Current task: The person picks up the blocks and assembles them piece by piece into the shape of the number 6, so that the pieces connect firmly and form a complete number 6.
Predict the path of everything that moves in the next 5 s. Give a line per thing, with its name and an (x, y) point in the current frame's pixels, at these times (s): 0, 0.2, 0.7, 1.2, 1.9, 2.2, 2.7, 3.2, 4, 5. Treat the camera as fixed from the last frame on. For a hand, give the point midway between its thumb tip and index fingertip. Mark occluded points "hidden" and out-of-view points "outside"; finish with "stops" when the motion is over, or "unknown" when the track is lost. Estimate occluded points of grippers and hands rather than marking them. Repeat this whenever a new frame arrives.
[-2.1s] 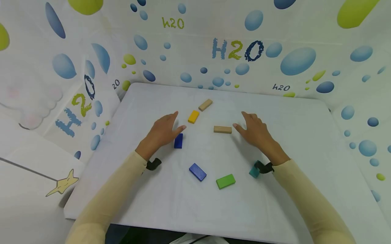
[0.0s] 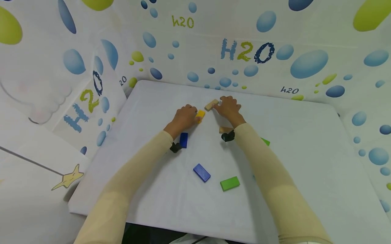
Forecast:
right hand: (213, 102) (211, 102) (208, 104) (208, 104) (207, 107) (205, 109) stops

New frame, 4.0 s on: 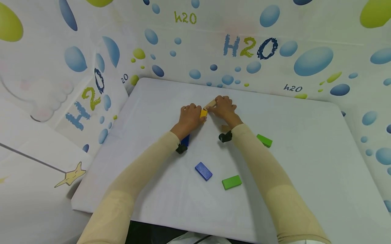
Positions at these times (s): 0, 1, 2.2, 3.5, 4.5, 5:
plain wooden block: (226, 128) (226, 128) (226, 128) (229, 129) (222, 128) (216, 127)
right hand: (207, 104) (207, 104) (208, 103) (226, 130) (220, 128) (213, 127)

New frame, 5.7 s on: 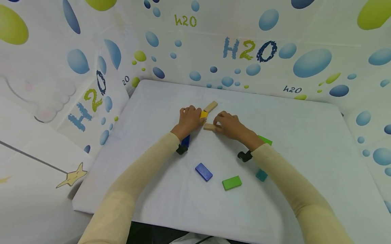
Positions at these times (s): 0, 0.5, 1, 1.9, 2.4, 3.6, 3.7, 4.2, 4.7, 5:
green block: (265, 140) (265, 140) (265, 141) (263, 141) (263, 141) (242, 134) (240, 134) (234, 131) (230, 130) (229, 130)
right hand: (209, 128) (209, 127) (219, 123) (262, 141) (261, 142) (239, 135) (238, 134) (231, 131) (227, 130) (227, 130)

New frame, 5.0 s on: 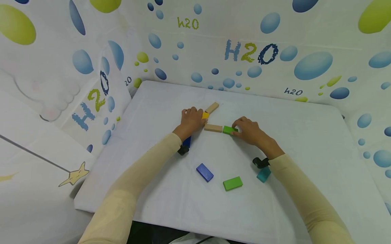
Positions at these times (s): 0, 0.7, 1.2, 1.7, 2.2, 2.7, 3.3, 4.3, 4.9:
teal block: (264, 174) (264, 174) (264, 174) (264, 174) (264, 174) (264, 174) (264, 174) (262, 173) (256, 164)
right hand: (227, 131) (227, 131) (227, 131) (227, 131) (227, 132) (233, 133) (258, 164) (260, 176) (255, 167)

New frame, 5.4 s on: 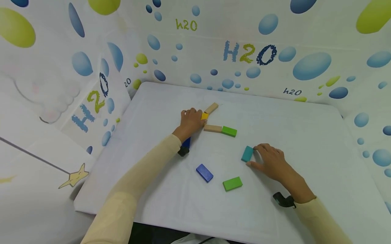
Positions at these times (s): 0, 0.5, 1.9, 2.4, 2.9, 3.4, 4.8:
teal block: (247, 154) (240, 148) (235, 144) stops
green block: (232, 184) (232, 184) (232, 184) (232, 184) (232, 184) (231, 183) (225, 169)
right hand: (247, 156) (239, 151) (235, 145) (235, 152) (235, 179) (234, 182) (225, 171)

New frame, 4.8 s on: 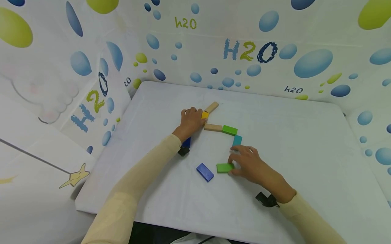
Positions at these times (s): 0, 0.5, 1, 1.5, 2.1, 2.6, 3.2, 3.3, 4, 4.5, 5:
green block: (225, 168) (221, 159) (220, 153) (222, 150) (223, 148) (223, 148) (221, 147) (221, 147) (221, 147) (221, 147) hidden
blue block: (205, 172) (205, 172) (205, 172) (205, 172) (205, 172) (205, 172) (205, 172) (205, 172) (204, 169) (203, 158) (203, 150)
right hand: (225, 170) (220, 162) (219, 156) (220, 153) (222, 152) (222, 151) (215, 155) (211, 162) (204, 174) (203, 162) (203, 154)

